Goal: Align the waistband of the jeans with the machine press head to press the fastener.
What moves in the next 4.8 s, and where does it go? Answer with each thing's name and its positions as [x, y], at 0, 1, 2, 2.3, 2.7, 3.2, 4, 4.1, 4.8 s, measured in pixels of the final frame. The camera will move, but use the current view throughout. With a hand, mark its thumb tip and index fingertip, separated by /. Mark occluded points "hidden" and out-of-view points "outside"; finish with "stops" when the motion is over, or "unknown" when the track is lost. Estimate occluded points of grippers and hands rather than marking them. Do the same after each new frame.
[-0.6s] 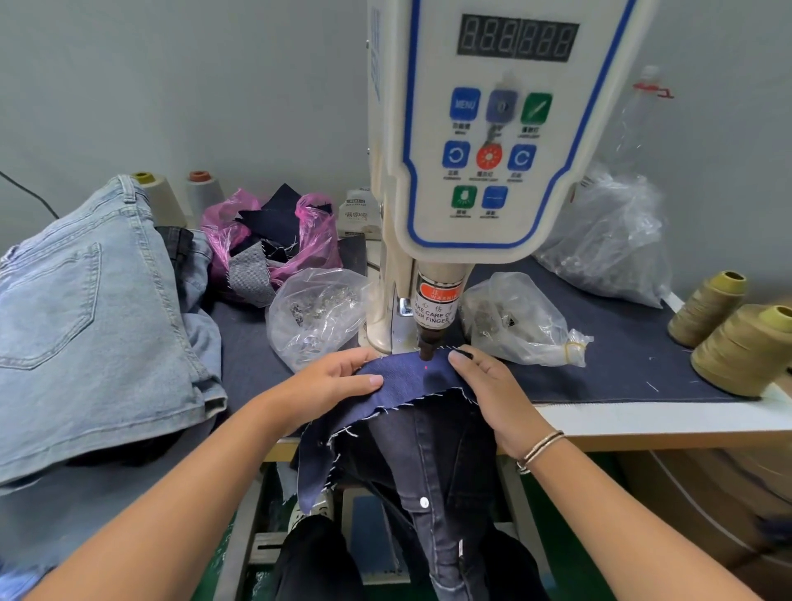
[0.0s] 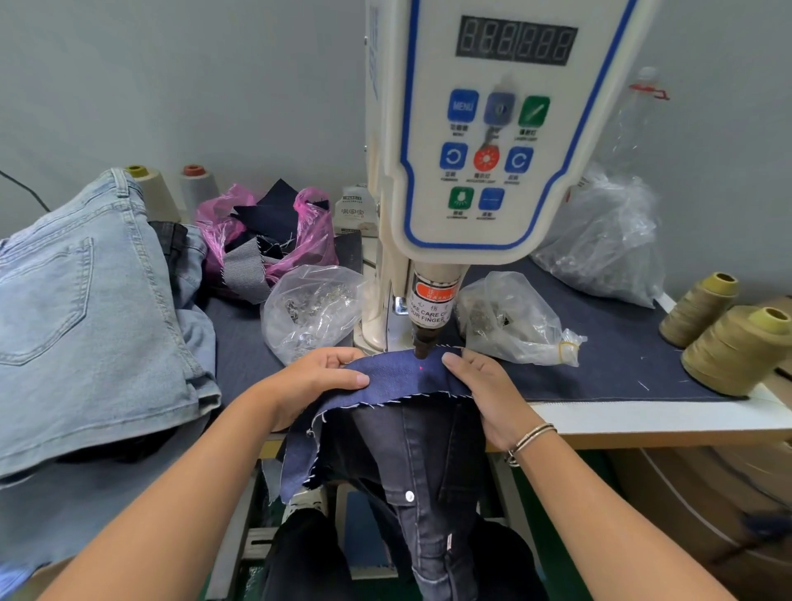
black denim shorts with blue fabric strip: [406, 449] [405, 451] [417, 449] [410, 449] [408, 449] [407, 450] [408, 451] [410, 450] [408, 470]
left hand: [370, 387]/[378, 381] [374, 382]/[375, 378] [390, 381]/[391, 384] [383, 375]/[383, 373] [380, 374]/[380, 374] [377, 380]/[375, 376] [380, 381]/[382, 380] [382, 383]/[385, 379] [409, 404]/[396, 420]
right hand: [438, 355]/[422, 361] [442, 354]/[429, 361] [463, 350]/[445, 356] [456, 352]/[441, 355] [453, 350]/[437, 348] [454, 356]/[437, 353] [453, 356]/[437, 362] [453, 354]/[435, 357] [468, 397]/[456, 373]

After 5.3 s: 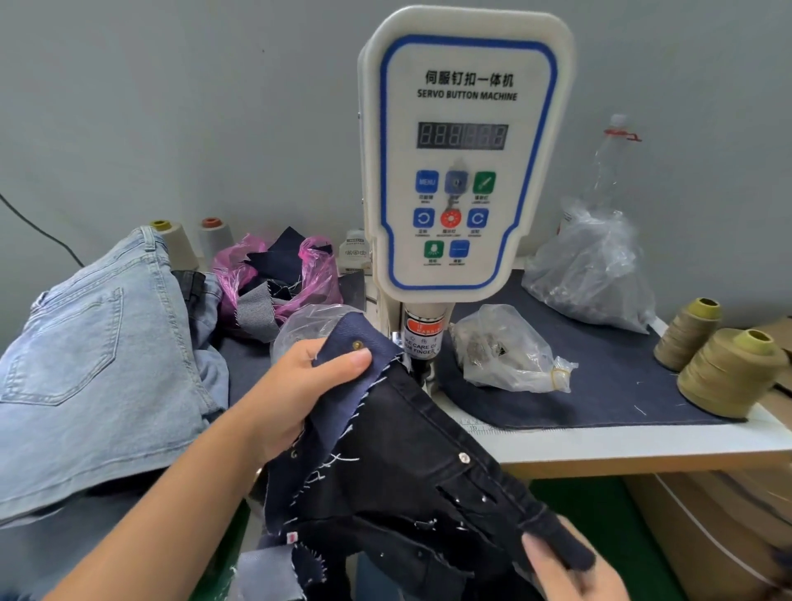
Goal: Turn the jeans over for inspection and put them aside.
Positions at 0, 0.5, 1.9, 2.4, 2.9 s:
black denim shorts with blue fabric strip: [402, 483] [448, 486] [380, 508] [193, 448] [94, 374]
left hand: [366, 359]/[375, 373] [349, 384]/[326, 331] [373, 453]/[413, 363] [100, 328]/[137, 277] [88, 295]/[64, 274]

